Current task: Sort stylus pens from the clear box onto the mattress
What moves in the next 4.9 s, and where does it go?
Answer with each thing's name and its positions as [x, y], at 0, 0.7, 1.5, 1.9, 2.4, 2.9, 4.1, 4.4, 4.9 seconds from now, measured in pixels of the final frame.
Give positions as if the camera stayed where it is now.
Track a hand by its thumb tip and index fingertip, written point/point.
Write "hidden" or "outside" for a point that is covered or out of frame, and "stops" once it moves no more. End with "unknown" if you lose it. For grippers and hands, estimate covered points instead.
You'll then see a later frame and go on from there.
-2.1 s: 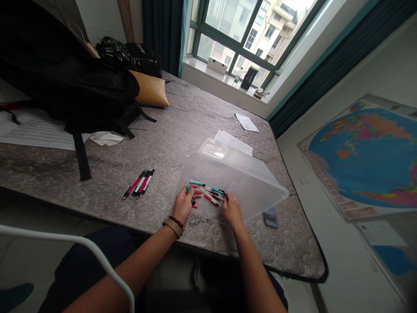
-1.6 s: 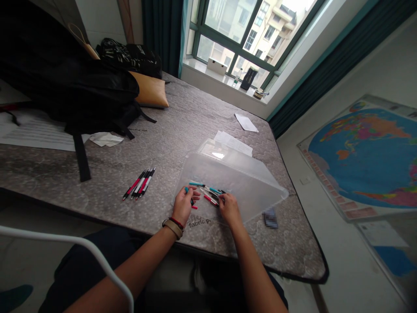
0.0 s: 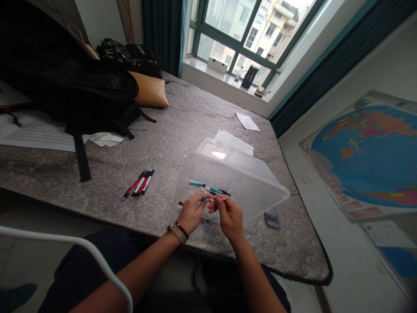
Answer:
teal stylus pen: [203, 200] [204, 204] [202, 204] [196, 199] hidden hidden [191, 197] [191, 197] hidden
left hand: [207, 200]/[213, 197] [210, 204]/[216, 201] [211, 204]/[213, 203] [204, 195]/[208, 195] [201, 195]/[206, 198] [200, 192]/[204, 197] [187, 185]/[199, 194] [188, 185]/[199, 194] [194, 187]/[201, 195]
right hand: [220, 200]/[214, 197] [211, 202]/[205, 200] [208, 202]/[206, 195] [234, 193]/[230, 195] [228, 200]/[226, 196] [227, 200]/[224, 196] [228, 198]/[224, 196] [228, 196]/[225, 197] [230, 198]/[226, 198]

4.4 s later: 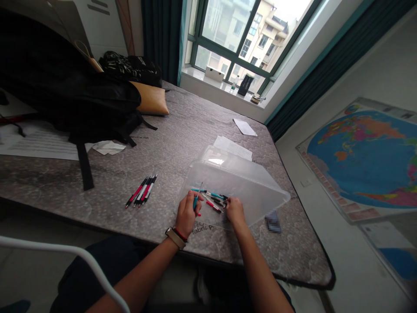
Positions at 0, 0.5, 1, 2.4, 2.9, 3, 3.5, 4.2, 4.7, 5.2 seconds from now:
teal stylus pen: [195, 203] hidden hidden hidden [215, 214] [215, 214] [211, 216] [207, 210] [204, 206] hidden
left hand: [192, 191]/[202, 200] [197, 193]/[204, 201] [200, 193]/[206, 202] [203, 195]/[209, 204] [220, 211]/[220, 220] [220, 211]/[221, 221] [219, 211]/[219, 220] [216, 209]/[219, 218] [202, 198]/[209, 210] [202, 198]/[208, 210]

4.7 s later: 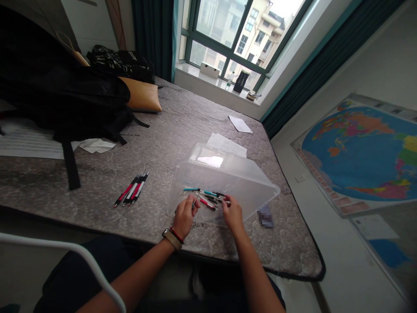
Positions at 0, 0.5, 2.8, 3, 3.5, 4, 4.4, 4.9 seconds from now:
teal stylus pen: [194, 203] hidden [202, 214] [204, 215] [204, 214] [203, 210] [203, 214] [205, 211]
left hand: [192, 195]/[199, 207] [191, 195]/[198, 208] [201, 204]/[209, 203] [208, 216]/[212, 206] [209, 214]/[212, 208] [208, 208]/[211, 208] [211, 211]/[210, 204] [211, 211]/[213, 208]
right hand: [224, 201]/[223, 197] [222, 205]/[219, 201] [206, 206]/[209, 207] [207, 205]/[213, 207] [208, 203]/[212, 204] [214, 203]/[210, 196] [212, 204]/[213, 205] [215, 203]/[216, 200]

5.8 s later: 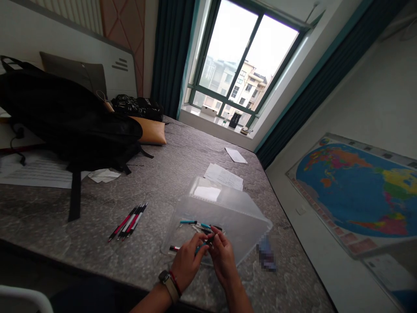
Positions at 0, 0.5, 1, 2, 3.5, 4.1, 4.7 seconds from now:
black pen grip section: [210, 239] [208, 239] [206, 238] hidden [202, 235] [207, 241] [206, 243]
right hand: [215, 236]/[213, 228] [213, 236]/[211, 236] [208, 239]/[206, 233] [211, 235]/[207, 233] [217, 231]/[214, 227] [219, 233]/[216, 230] [213, 237]/[211, 238]

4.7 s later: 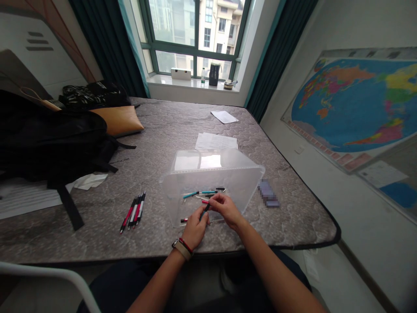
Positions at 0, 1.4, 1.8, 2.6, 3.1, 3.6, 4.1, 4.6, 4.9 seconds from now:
teal stylus pen: [203, 213] [203, 214] [203, 214] [203, 214] [207, 213] [207, 216] [208, 218] [215, 218] [207, 215]
black pen grip section: [207, 207] [207, 207] [207, 207] [207, 208] [208, 205] [210, 206] [209, 210] [205, 212] [196, 213]
left hand: [209, 213]/[213, 209] [210, 212]/[212, 207] [210, 212]/[212, 207] [211, 213]/[211, 205] [212, 211]/[216, 210] [210, 209]/[212, 215] [213, 214]/[216, 214] [211, 212]/[211, 211] [202, 212]/[203, 212]
right hand: [211, 201]/[211, 202] [209, 200]/[207, 201] [210, 199]/[208, 200] [209, 200]/[210, 203] [211, 198]/[206, 200] [210, 200]/[210, 204] [209, 200]/[209, 205] [218, 191]/[217, 194] [224, 196]/[221, 195]

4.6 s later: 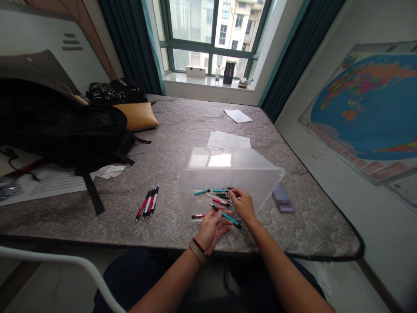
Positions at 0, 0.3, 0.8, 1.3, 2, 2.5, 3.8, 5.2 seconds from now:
teal stylus pen: [227, 217] [219, 214] [218, 210] [216, 212] [216, 205] [212, 199] [212, 199] [215, 201]
black pen grip section: [217, 210] [207, 211] [205, 208] [203, 209] [204, 203] stops
left hand: [224, 211]/[223, 210] [214, 210]/[215, 210] [213, 208]/[213, 208] [212, 207]/[211, 209] [212, 200]/[213, 202] [209, 197]/[207, 198] stops
right hand: [231, 191]/[230, 193] [236, 197]/[232, 195] [233, 203]/[230, 203] [234, 196]/[231, 195] [228, 193]/[226, 193] [229, 190]/[228, 189] [227, 198]/[226, 200] [229, 197]/[229, 206]

